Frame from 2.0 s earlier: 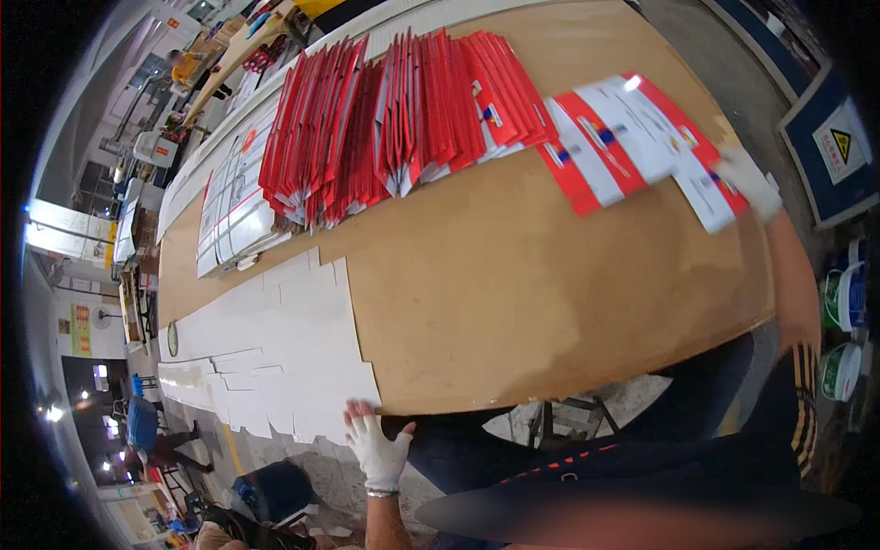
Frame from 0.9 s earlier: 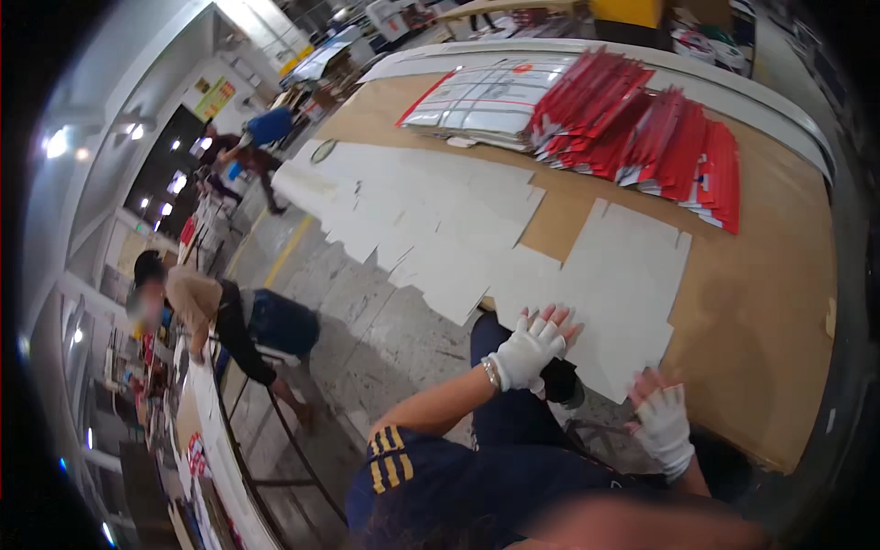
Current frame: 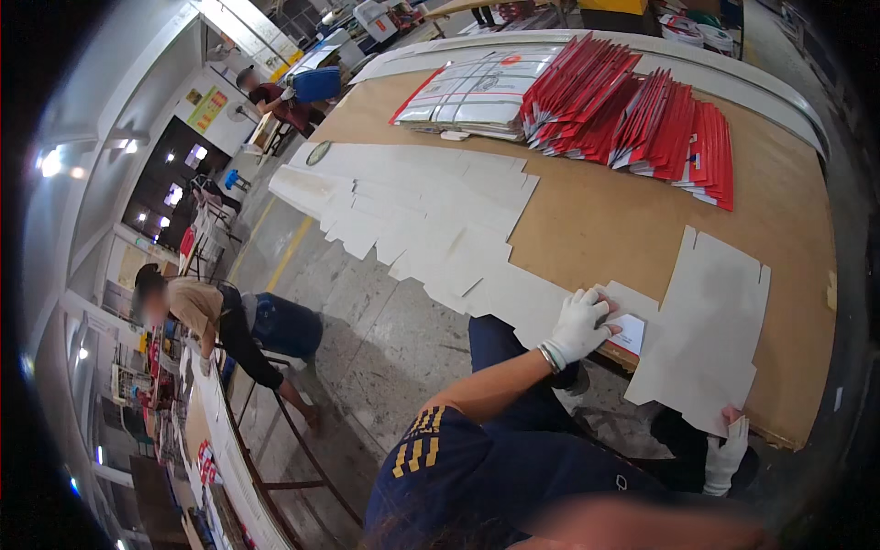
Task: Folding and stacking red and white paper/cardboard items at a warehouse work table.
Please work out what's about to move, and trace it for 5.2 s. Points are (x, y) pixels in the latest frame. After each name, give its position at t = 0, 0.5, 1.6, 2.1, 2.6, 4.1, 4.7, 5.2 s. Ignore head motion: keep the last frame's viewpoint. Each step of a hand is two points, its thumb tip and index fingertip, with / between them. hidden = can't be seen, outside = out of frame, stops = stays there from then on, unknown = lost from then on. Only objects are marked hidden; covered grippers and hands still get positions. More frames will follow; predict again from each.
red and white carton blank: (694, 333) (703, 322) (700, 314) (703, 317) (703, 324) (708, 325) (742, 312) (727, 171)
left hand: (612, 336)/(614, 315) (663, 356)/(671, 340) (587, 363)/(593, 355) (613, 339)/(620, 310) (562, 324)/(548, 275) (633, 348)/(647, 305) (592, 350)/(594, 312) (450, 320)/(440, 287)
right hand: (716, 428)/(728, 409) (740, 388)/(771, 376) (729, 386)/(731, 358) (696, 399)/(703, 360) unknown

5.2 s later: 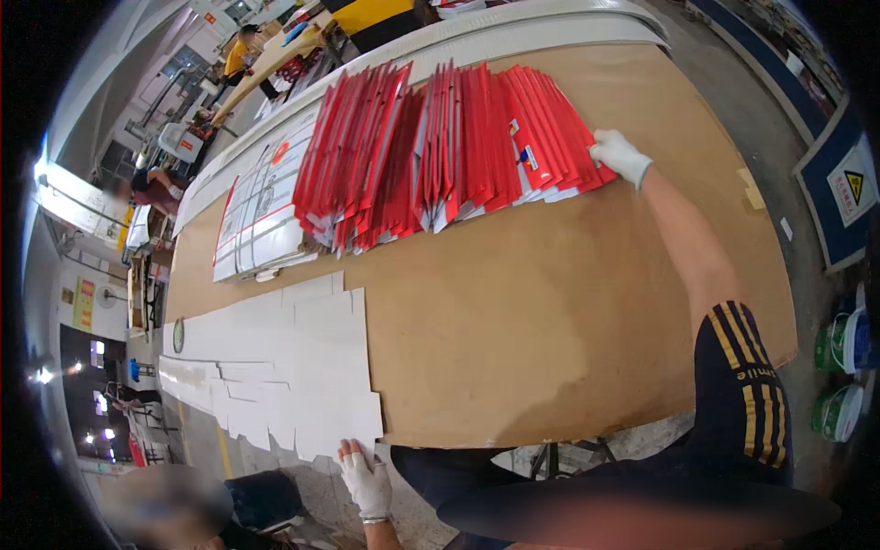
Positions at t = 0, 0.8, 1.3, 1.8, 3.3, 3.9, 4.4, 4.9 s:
red and white carton blank: (330, 378) (623, 384) (633, 348) (670, 353) (622, 342) (625, 340) stops
left hand: (376, 464)/(346, 441) (514, 436)/(516, 415) (595, 415)/(596, 398) (638, 418)/(650, 378) (481, 455)/(484, 411) (500, 398)/(481, 373) (552, 410)/(554, 373) (548, 408)/(549, 373)
right hand: (600, 153)/(595, 148) (696, 422)/(696, 418) (695, 367)/(716, 334) (649, 409)/(642, 394) (618, 426)/(605, 398) (619, 418)/(602, 396) (611, 415)/(591, 401) (611, 428)/(592, 407)

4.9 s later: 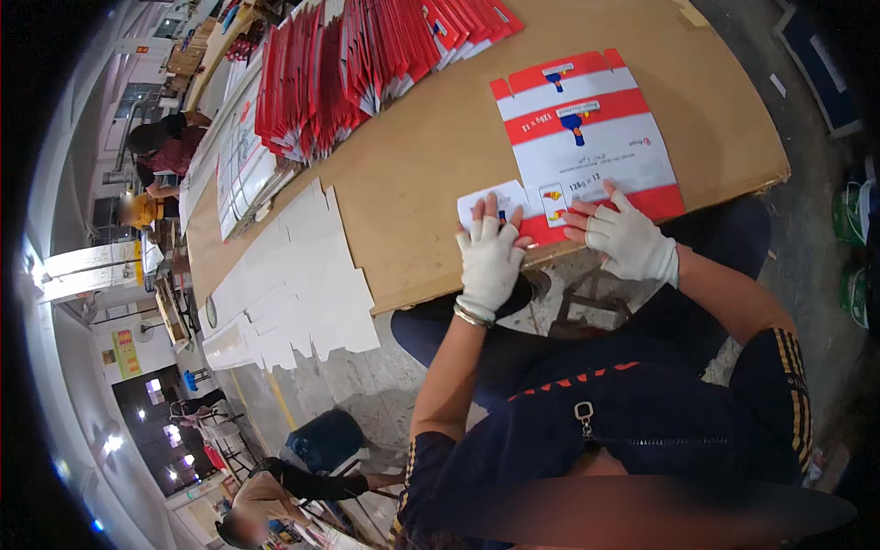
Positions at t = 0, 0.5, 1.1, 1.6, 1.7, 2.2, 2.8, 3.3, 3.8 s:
red and white carton blank: (580, 151) (590, 154) outside hidden hidden hidden hidden hidden hidden
red and white carton blank: (316, 279) (316, 279) (321, 273) (291, 294) (297, 305) (296, 287) (462, 247) (570, 190) (573, 169)
left hand: (528, 243)/(517, 206) (525, 196)/(497, 174) (405, 339)/(359, 321) (385, 309)/(373, 301) (389, 300)/(360, 291) (361, 326)/(350, 316) (486, 307)/(462, 263) (514, 247)/(498, 228) (565, 231)/(555, 207)
right hand: (601, 256)/(571, 234) (607, 288)/(599, 261) (633, 7)/(626, 5) (501, 179)/(468, 157) (511, 247)/(474, 236) (550, 241)/(524, 235) (589, 244)/(582, 241) (686, 235)/(681, 208) (692, 198)/(716, 165)

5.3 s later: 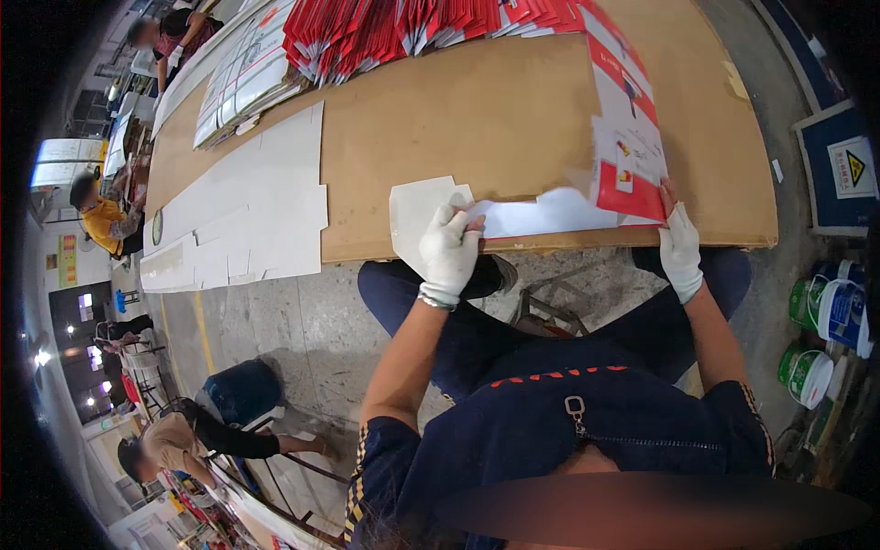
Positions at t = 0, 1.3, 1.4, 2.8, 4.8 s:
red and white carton blank: (619, 144) (588, 160) (588, 160) (590, 163) hidden
left hand: (481, 233)/(480, 218) (499, 246)/(501, 198) (502, 247)/(502, 198) (516, 177)/(496, 156) (268, 253)/(266, 259)
right hand: (663, 226)/(658, 185) (583, 241)/(559, 219) (582, 242)/(559, 219) (597, 290)/(595, 262) (687, 112)/(683, 95)

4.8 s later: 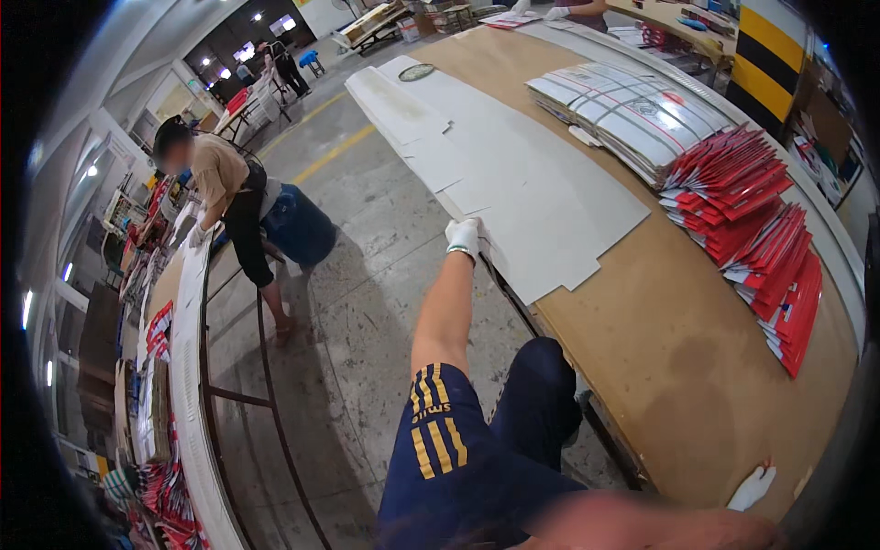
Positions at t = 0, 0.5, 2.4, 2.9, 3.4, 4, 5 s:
red and white carton blank: (550, 220) (570, 249) (681, 480) (700, 482) (716, 471) (728, 473) (721, 471)
left hand: (477, 217)/(468, 216) (496, 246)/(487, 243) (608, 430)/(637, 424) (644, 460)/(671, 455) (660, 490)/(697, 473) (626, 540)/(659, 511) (650, 469)/(685, 430)
right hand: (761, 469)/(771, 457) (744, 446)/(752, 435) outside/(640, 542) outside (667, 543)/(680, 548) (688, 536)/(709, 522) (667, 522)/(692, 494)

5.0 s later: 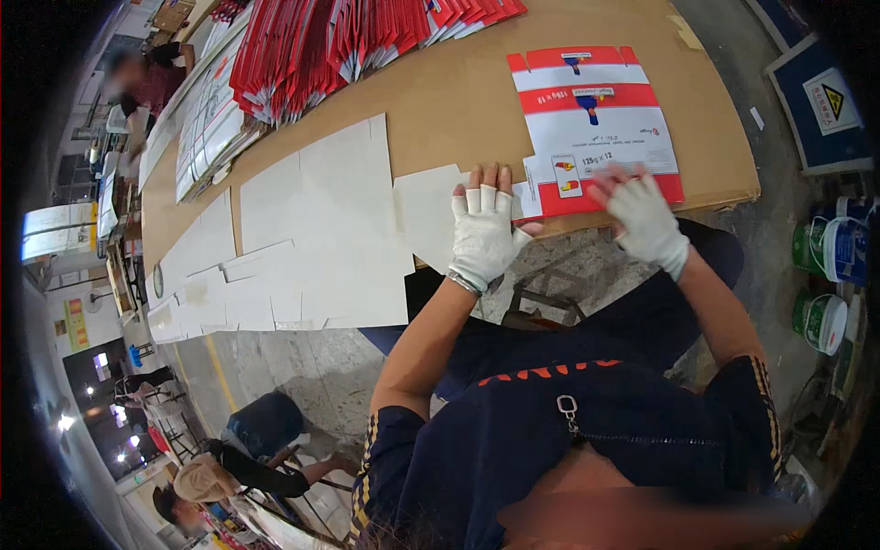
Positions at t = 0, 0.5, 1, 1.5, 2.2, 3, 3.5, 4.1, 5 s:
red and white carton blank: (591, 137) (603, 148) (596, 145) (608, 144) (607, 149) (583, 131) outside hidden hidden
red and white carton blank: (330, 227) (330, 227) (330, 227) (330, 227) (330, 227) (330, 227) (323, 220) (416, 199) (556, 154)
left hand: (532, 226)/(501, 174) (464, 242)/(422, 199) (487, 199)/(457, 164) (539, 231)/(539, 184) (546, 230)/(536, 189) (563, 270)/(550, 215) (425, 323)/(386, 290) (450, 300)/(439, 271) (535, 222)/(533, 190)
right hand: (622, 222)/(597, 185) (612, 236)/(596, 199) (614, 223)/(591, 200) (603, 231)/(578, 210) (598, 254)/(576, 216) (672, 221)/(681, 192) outside (549, 230)/(532, 229) (652, 196)/(673, 168)

